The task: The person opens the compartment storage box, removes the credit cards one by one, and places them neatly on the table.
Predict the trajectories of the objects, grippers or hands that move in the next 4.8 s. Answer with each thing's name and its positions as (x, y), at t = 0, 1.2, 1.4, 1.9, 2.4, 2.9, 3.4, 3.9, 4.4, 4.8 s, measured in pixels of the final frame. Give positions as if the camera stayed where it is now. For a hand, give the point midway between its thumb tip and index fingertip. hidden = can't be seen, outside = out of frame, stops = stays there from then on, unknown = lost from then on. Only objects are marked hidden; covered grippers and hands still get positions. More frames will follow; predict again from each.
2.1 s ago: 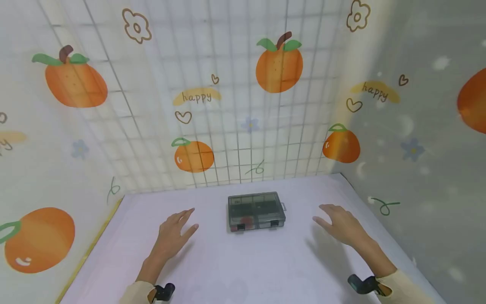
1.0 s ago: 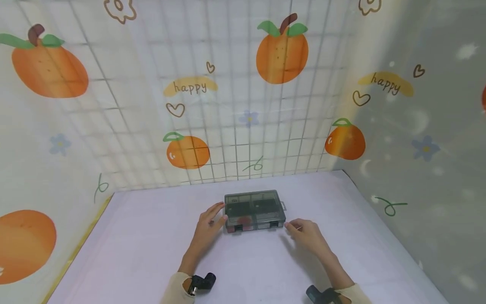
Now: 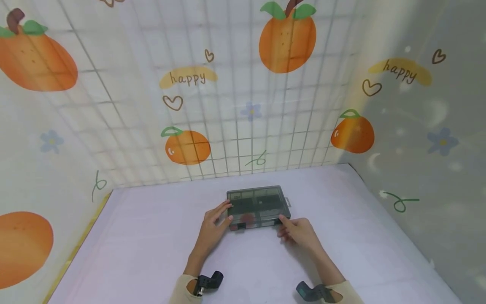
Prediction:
right hand: (278, 223) (270, 230) (260, 231) (245, 228) (241, 228) (248, 232) (278, 217) (286, 215) (286, 209) (287, 195)

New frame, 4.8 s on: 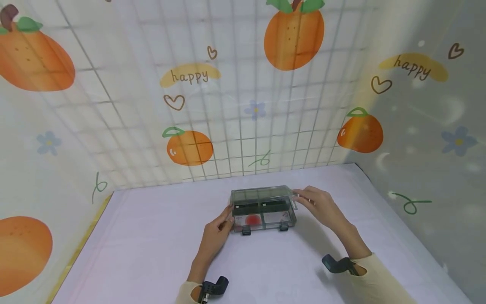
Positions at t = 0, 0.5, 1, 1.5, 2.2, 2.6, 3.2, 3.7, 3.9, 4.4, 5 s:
translucent gray compartment box with hinged lid: (263, 209) (262, 207) (262, 201) stops
right hand: (293, 197) (290, 178) (286, 166) (282, 168) (281, 178) (281, 182) (282, 179) (268, 206) (263, 213) (257, 218) (258, 217)

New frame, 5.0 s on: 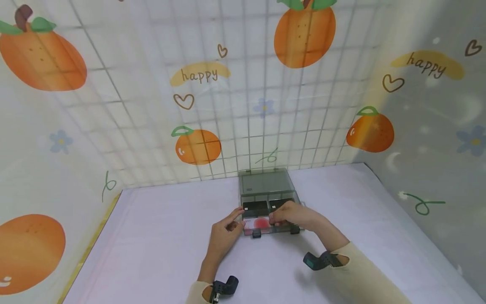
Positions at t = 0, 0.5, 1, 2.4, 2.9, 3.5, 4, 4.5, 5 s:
white card with red circles: (257, 224) (257, 224) (258, 222) (262, 212) (266, 216) (263, 230) (261, 240) (260, 246) (260, 251)
right hand: (269, 218) (269, 213) (271, 211) (271, 208) (277, 213) (275, 227) (272, 236) (271, 242) (268, 248)

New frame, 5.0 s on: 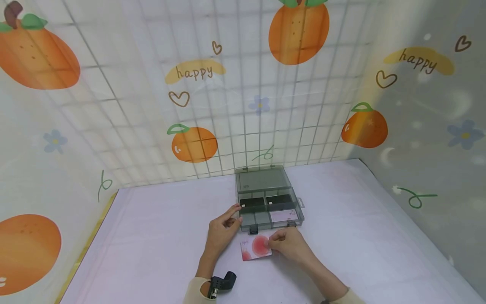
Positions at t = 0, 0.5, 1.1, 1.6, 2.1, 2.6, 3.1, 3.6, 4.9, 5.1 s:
right hand: (265, 244) (267, 247) (268, 249) (267, 246) (273, 206) (269, 196) (266, 194) (262, 197) stops

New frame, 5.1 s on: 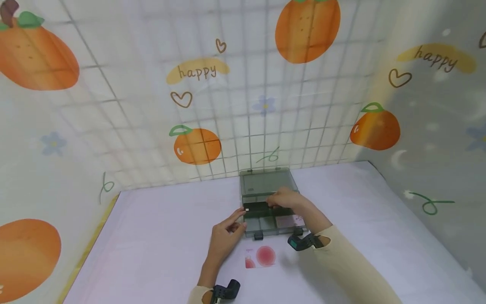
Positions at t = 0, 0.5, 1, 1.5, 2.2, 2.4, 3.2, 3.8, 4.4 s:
black chip card: (256, 207) (256, 207) (256, 204) (255, 203) (260, 197) (266, 197) (294, 217) (300, 236) (300, 245)
right hand: (266, 202) (268, 200) (269, 195) (263, 196) (270, 191) (276, 192) (306, 212) (311, 231) (312, 240)

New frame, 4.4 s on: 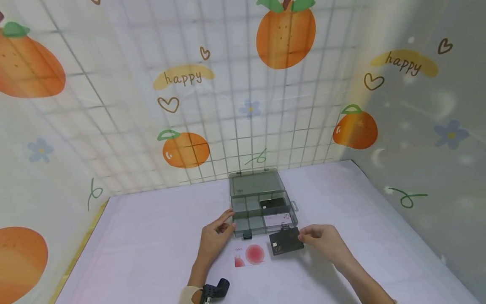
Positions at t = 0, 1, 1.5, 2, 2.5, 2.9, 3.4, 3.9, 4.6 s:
left hand: (233, 218) (233, 218) (233, 217) (233, 217) (233, 217) (233, 217) (233, 217) (232, 218) (249, 220)
right hand: (297, 236) (292, 242) (292, 243) (293, 244) (293, 245) (293, 245) (294, 246) (296, 230) (289, 212)

